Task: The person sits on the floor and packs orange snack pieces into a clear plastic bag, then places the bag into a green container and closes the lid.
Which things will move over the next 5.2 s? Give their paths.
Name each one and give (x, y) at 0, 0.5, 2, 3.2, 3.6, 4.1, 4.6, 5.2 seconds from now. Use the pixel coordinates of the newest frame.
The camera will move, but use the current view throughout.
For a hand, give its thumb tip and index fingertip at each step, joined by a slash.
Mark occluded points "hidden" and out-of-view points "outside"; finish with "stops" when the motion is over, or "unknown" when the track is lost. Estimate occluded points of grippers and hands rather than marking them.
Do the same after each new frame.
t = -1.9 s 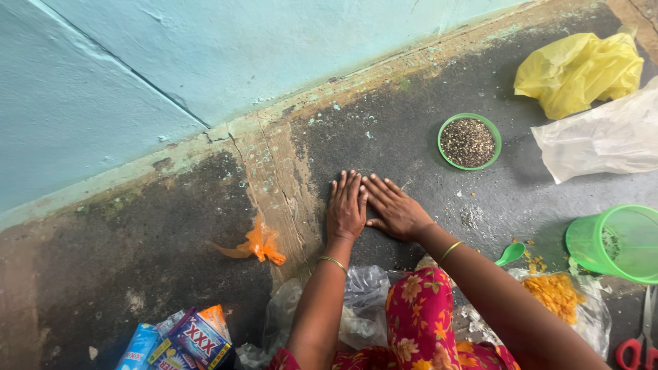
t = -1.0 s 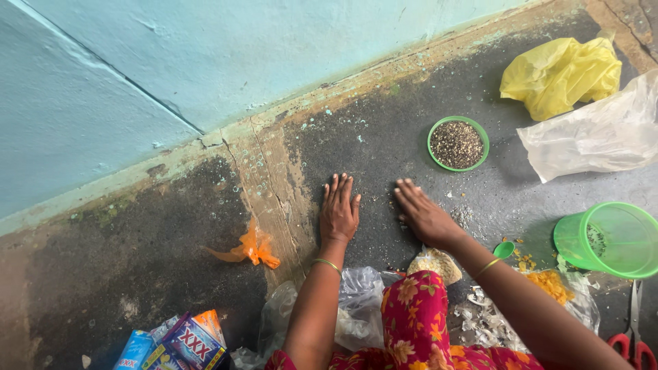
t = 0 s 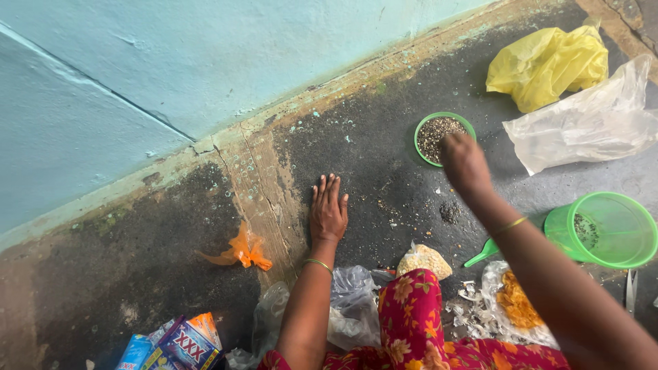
small packet of yellow lentils: (425, 262) (425, 262) (430, 263) (425, 228) (472, 245) (474, 244) (461, 227) (445, 230)
left hand: (345, 193)/(336, 177) (343, 191)/(333, 173) (424, 288)/(427, 249) (411, 209)/(430, 214) (470, 231)/(464, 221) (483, 229)/(474, 217) (470, 227)/(449, 214) (450, 214)/(438, 214)
right hand: (441, 146)/(444, 148) (486, 190)/(484, 174) (597, 220)/(581, 211) (497, 252)/(480, 229) (471, 270)/(475, 215) (496, 236)/(474, 220) (512, 244)/(496, 216) (487, 248)/(478, 227)

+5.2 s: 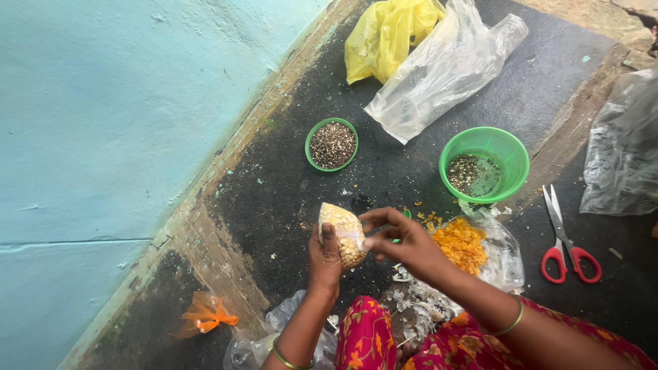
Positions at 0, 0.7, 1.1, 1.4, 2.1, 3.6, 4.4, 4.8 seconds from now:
small packet of yellow lentils: (342, 234) (365, 224) (467, 154) (558, 126) (504, 141) (396, 192) stops
large clear plastic bag: (442, 72) (442, 72) (442, 72) (442, 72) (266, 36) (191, 221) (174, 243) (211, 221)
left hand: (325, 227)/(338, 219) (347, 217)/(347, 214) (358, 192)/(352, 179) (400, 176)/(397, 143) (225, 118)/(156, 94) (150, 259)/(122, 254) (109, 284)/(103, 282) (125, 286)/(105, 287)
right hand: (367, 242)/(364, 220) (378, 224)/(375, 206) (485, 152)/(465, 143) (573, 132)/(551, 128) (531, 137)/(511, 129) (398, 210)/(397, 192) (398, 207)/(393, 198) (369, 230)/(370, 204)

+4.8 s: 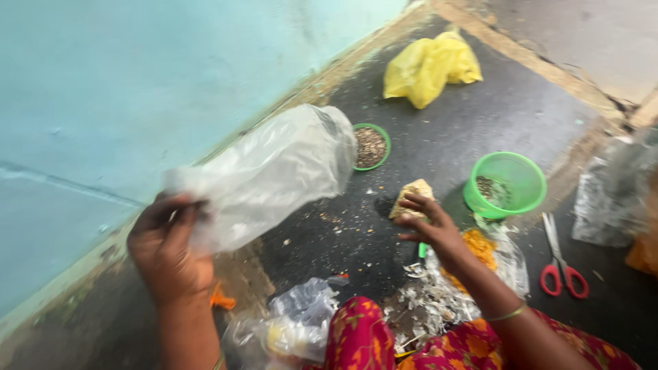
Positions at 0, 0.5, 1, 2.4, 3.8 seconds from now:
large clear plastic bag: (269, 177) (310, 191) (269, 198) (279, 188) (279, 188)
plastic sheet with orange snack pieces: (475, 257) (475, 257) (475, 257) (481, 270) (388, 231)
left hand: (193, 210)/(182, 202) (207, 214)/(196, 200) (205, 233)/(189, 218) (464, 304)/(456, 274) (357, 252)/(353, 231)
right hand: (409, 216)/(407, 197) (427, 203)/(419, 204) (504, 194)/(492, 188) (512, 258)/(499, 240) (432, 220)/(425, 216)

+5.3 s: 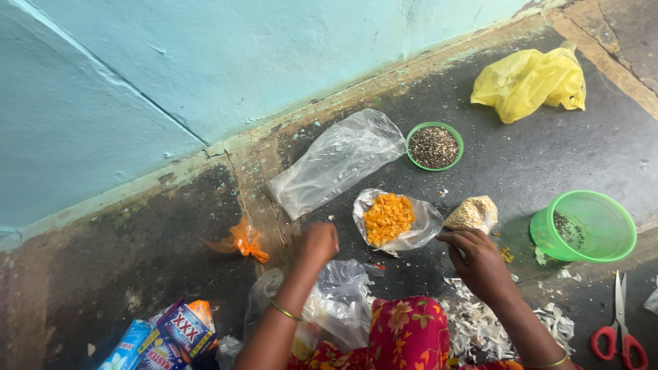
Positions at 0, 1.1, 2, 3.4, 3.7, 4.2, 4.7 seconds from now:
plastic sheet with orange snack pieces: (392, 219) (411, 225) stops
small clear plastic bag: (341, 280) (384, 220) (459, 219) (538, 260) (559, 267) (506, 220) (480, 204)
left hand: (335, 242)/(334, 246) (353, 204)/(342, 213) (415, 219)/(409, 225) (521, 245)/(503, 217) (567, 275)/(527, 217) (475, 189)/(471, 188) (457, 182)/(451, 182)
right hand: (449, 248)/(440, 237) (424, 253)/(421, 236) (505, 233)/(492, 234) (511, 269)/(495, 225) (556, 275)/(502, 221) (533, 277)/(499, 216) (510, 243)/(497, 233)

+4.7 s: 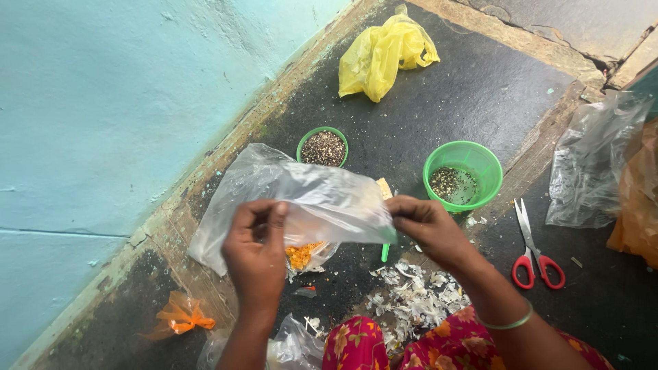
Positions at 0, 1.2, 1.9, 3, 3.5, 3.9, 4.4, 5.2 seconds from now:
small clear plastic bag: (334, 206) (371, 223) (349, 221) (345, 229) (355, 214) (352, 228) (305, 239) (224, 251)
left hand: (284, 208)/(282, 208) (325, 218)/(333, 222) (302, 215)/(297, 217) (305, 213)/(311, 217) (344, 234)/(336, 217) (348, 244)/(347, 236) (279, 236)/(286, 225) (204, 256)/(203, 242)
right hand: (389, 221)/(378, 214) (381, 251)/(368, 217) (390, 240)/(362, 204) (373, 227)/(369, 226) (364, 253)/(363, 239) (357, 266)/(347, 262) (344, 246)/(334, 241) (307, 258)/(281, 241)

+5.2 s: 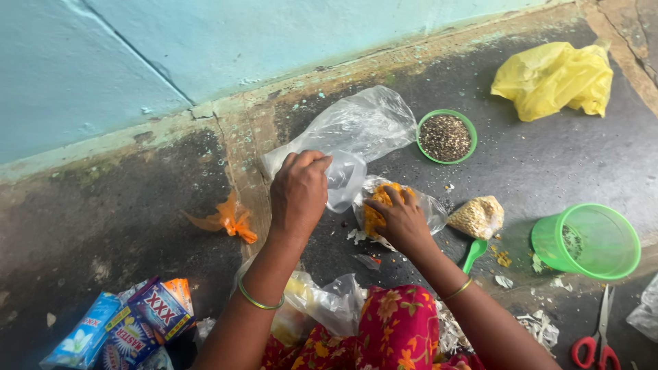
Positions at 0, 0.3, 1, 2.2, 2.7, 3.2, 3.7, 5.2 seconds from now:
small clear plastic bag: (343, 180) (348, 183) (357, 187) (363, 187) (353, 183) (356, 187) (356, 191) (355, 194)
left hand: (322, 172)/(329, 159) (325, 172)/(331, 164) (338, 187)/(343, 169) (354, 193)/(356, 170) (336, 191)/(336, 168) (339, 199)/(339, 174) (338, 201)/(338, 176) (341, 204)/(341, 182)
right hand: (379, 231)/(365, 201) (384, 230)/(368, 204) (393, 213)/(385, 199) (358, 190)/(358, 173) (390, 205)/(391, 186) (369, 223)/(375, 192) (370, 224)/(377, 189) (394, 199)/(393, 182)

